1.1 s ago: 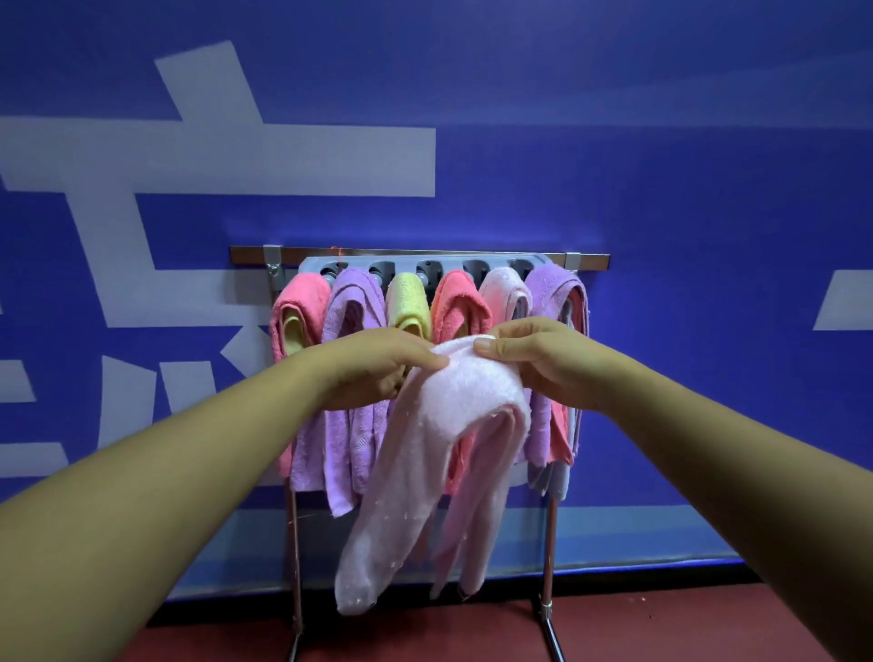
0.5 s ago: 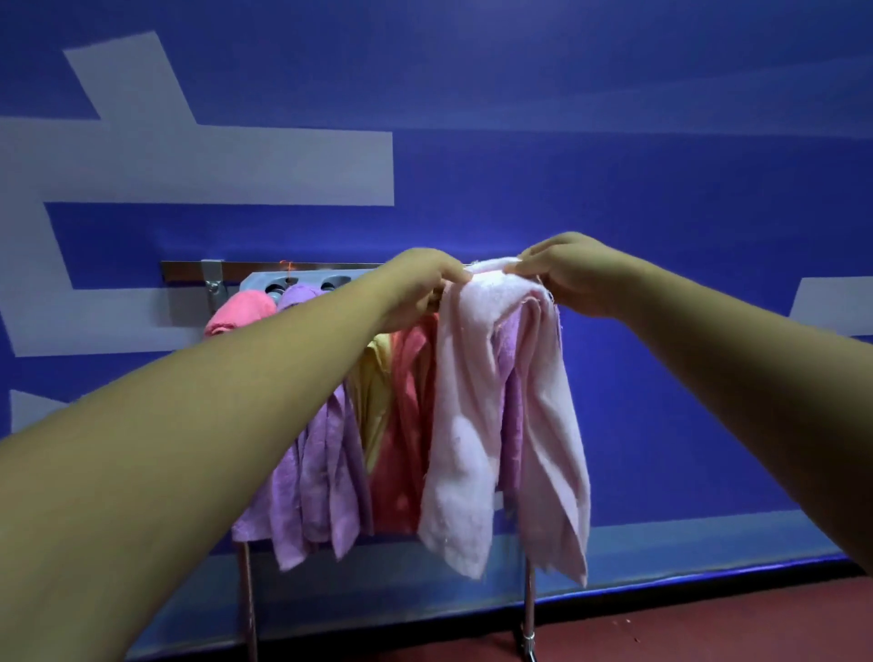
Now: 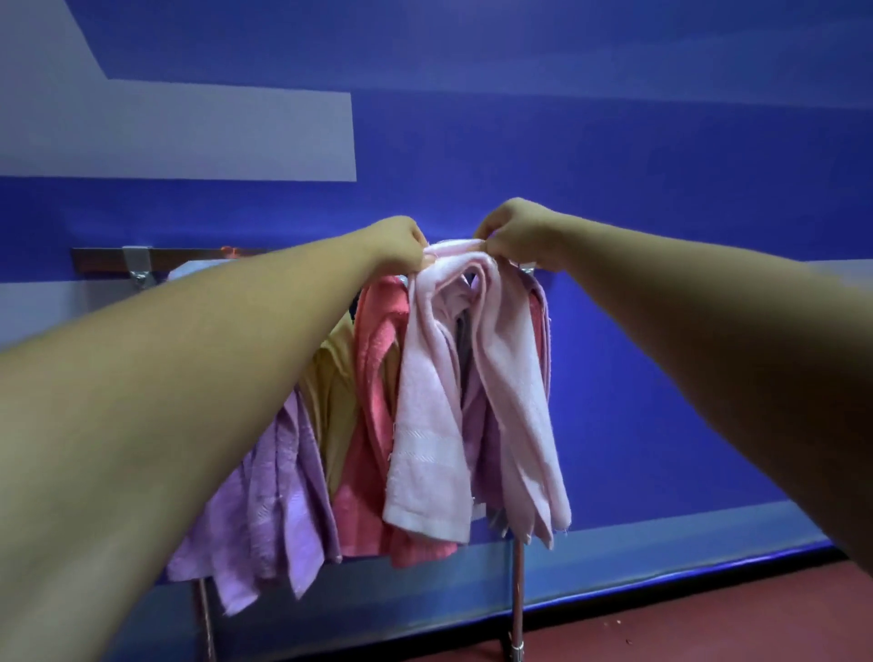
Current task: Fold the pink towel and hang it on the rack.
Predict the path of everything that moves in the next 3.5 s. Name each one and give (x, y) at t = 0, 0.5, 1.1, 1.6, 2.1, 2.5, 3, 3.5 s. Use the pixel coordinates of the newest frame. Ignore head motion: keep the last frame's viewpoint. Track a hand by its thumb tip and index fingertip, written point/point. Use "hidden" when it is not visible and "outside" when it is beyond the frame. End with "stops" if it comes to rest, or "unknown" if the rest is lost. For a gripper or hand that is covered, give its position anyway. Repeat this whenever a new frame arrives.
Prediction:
light pink towel: (457, 369) (454, 387) (456, 395) (457, 397) (454, 398) (458, 404) (462, 411) (462, 411)
left hand: (429, 263)/(423, 266) (435, 288)/(430, 282) (473, 318)/(445, 293) (450, 349)/(443, 289) (444, 373)/(440, 318) (455, 406)/(442, 356) (410, 518)/(422, 472) (311, 422)/(332, 424)
right hand: (481, 250)/(473, 254) (474, 278)/(479, 290) (472, 337)/(454, 292) (479, 338)/(451, 325) (471, 353)/(455, 332) (469, 391)/(464, 351) (484, 504)/(497, 515) (532, 380)/(564, 403)

